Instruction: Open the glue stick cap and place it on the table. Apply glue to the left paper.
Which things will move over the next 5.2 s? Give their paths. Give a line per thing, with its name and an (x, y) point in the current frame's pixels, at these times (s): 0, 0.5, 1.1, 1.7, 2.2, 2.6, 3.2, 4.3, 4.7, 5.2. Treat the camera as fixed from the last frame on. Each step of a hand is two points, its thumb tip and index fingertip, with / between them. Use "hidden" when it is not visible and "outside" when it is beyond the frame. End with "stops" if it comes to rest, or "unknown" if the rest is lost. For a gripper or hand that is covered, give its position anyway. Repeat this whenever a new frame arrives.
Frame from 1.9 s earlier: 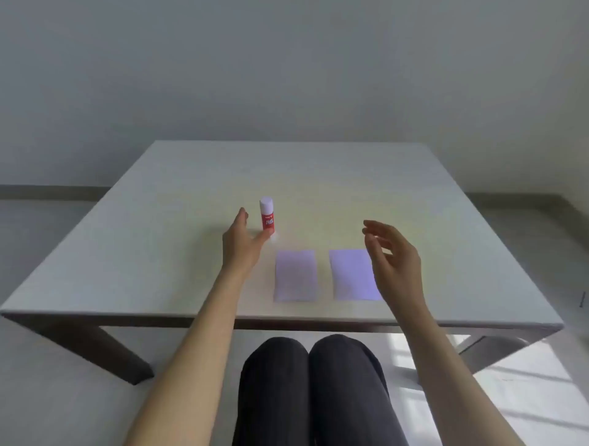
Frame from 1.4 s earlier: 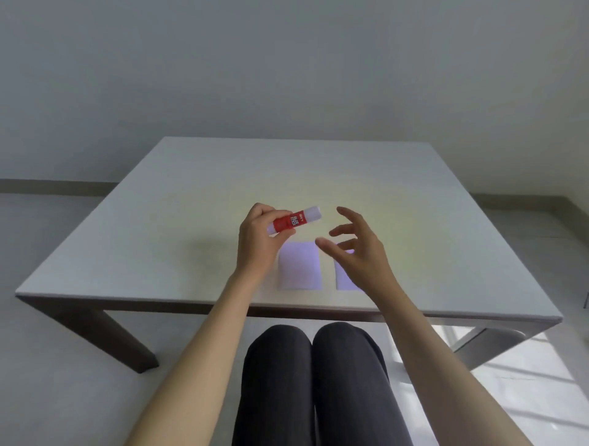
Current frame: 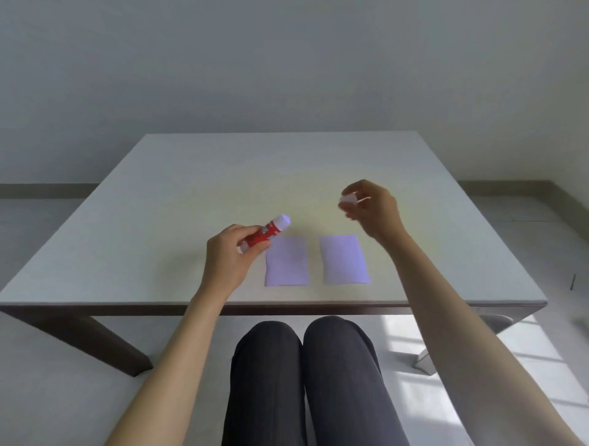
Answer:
red and white glue stick: (264, 234) (269, 236) (291, 208) (284, 206) (287, 215) (312, 209) (297, 254) (326, 275) (298, 263) (304, 269)
white glue stick cap: (349, 200) (369, 213) stops
left hand: (268, 240)/(267, 228) (275, 231)/(279, 232) (296, 203)/(297, 202) (285, 201)/(290, 199) (284, 211)/(296, 202) (280, 246)/(275, 216) (279, 275)/(279, 233) (275, 280)/(279, 234) stops
right hand: (341, 205)/(344, 199) (363, 218)/(377, 194) (310, 211)/(298, 235) (298, 214)/(295, 218) (297, 226)/(312, 247) (323, 213)/(313, 216) (302, 258)/(288, 247) (331, 281)/(317, 265) (302, 268)/(289, 257) (309, 272)/(298, 256)

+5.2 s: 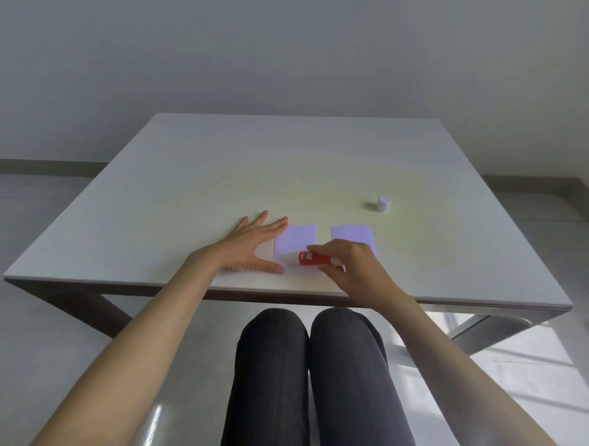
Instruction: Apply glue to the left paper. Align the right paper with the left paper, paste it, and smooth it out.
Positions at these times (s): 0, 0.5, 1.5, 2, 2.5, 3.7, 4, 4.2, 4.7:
red and white glue stick: (314, 258) (321, 223) (256, 191) stops
paper slip with printed side: (294, 249) (294, 249) (294, 249) (316, 217) (350, 209) (360, 243) (359, 243) (357, 249) (324, 244)
left hand: (284, 269)/(287, 219) (324, 223)/(326, 214) (258, 193)/(257, 185) (274, 208)/(280, 207) (319, 217)/(327, 223) (332, 248)/(331, 253) (332, 248)/(328, 248) (340, 248)/(345, 223) (315, 262)/(313, 224)
right hand: (319, 262)/(308, 245) (320, 229)/(313, 216) (281, 287)/(293, 272) (343, 229)/(336, 229) (358, 233)/(365, 235) (380, 266)/(384, 271) (378, 261)/(381, 251) (377, 260)/(366, 249) (338, 255)/(334, 239)

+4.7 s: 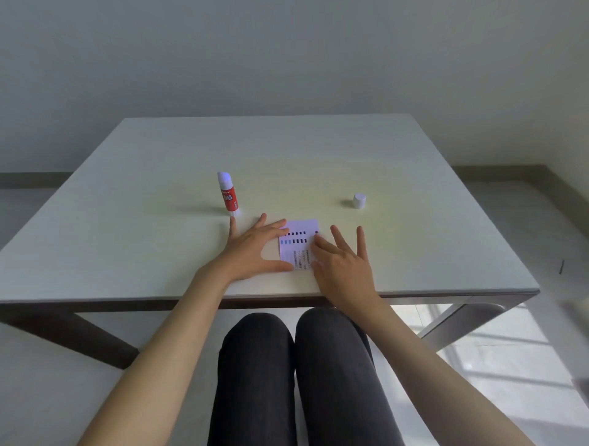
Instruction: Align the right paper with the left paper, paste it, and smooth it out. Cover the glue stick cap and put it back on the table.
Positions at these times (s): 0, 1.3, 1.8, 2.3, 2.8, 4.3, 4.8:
red and white glue stick: (228, 194) (228, 194) (228, 194) (228, 194) (228, 194) (267, 189) (242, 206)
left hand: (293, 263)/(290, 225) (295, 268)/(292, 227) (294, 268)/(291, 227) (294, 267)/(292, 227) (230, 207)/(221, 195) (274, 187)/(271, 181) (253, 209)/(244, 198)
right hand: (316, 255)/(312, 239) (290, 264)/(294, 230) (301, 253)/(313, 217) (281, 288)/(282, 245) (299, 249)/(304, 212) (281, 218)/(291, 217) (356, 210)/(355, 183)

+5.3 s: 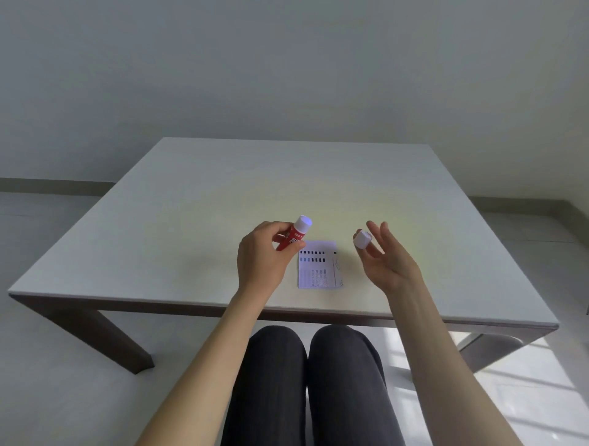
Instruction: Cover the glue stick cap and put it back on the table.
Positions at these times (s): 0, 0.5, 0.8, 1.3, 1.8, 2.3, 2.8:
red and white glue stick: (293, 235) (309, 245) (312, 250) (301, 252) (288, 251) (262, 213) (266, 216)
white glue stick cap: (363, 239) (348, 228) (343, 230) (321, 247) (305, 246) (259, 198) (265, 201)
left hand: (303, 239)/(296, 230) (322, 250)/(311, 238) (327, 255)/(317, 238) (313, 257)/(301, 244) (294, 253)/(281, 247) (279, 214)/(254, 209) (284, 221)/(258, 209)
right hand: (372, 226)/(363, 224) (351, 223)/(352, 221) (338, 226)/(347, 223) (322, 235)/(330, 252) (294, 254)/(296, 237) (347, 255)/(347, 260) (350, 269)/(347, 267)

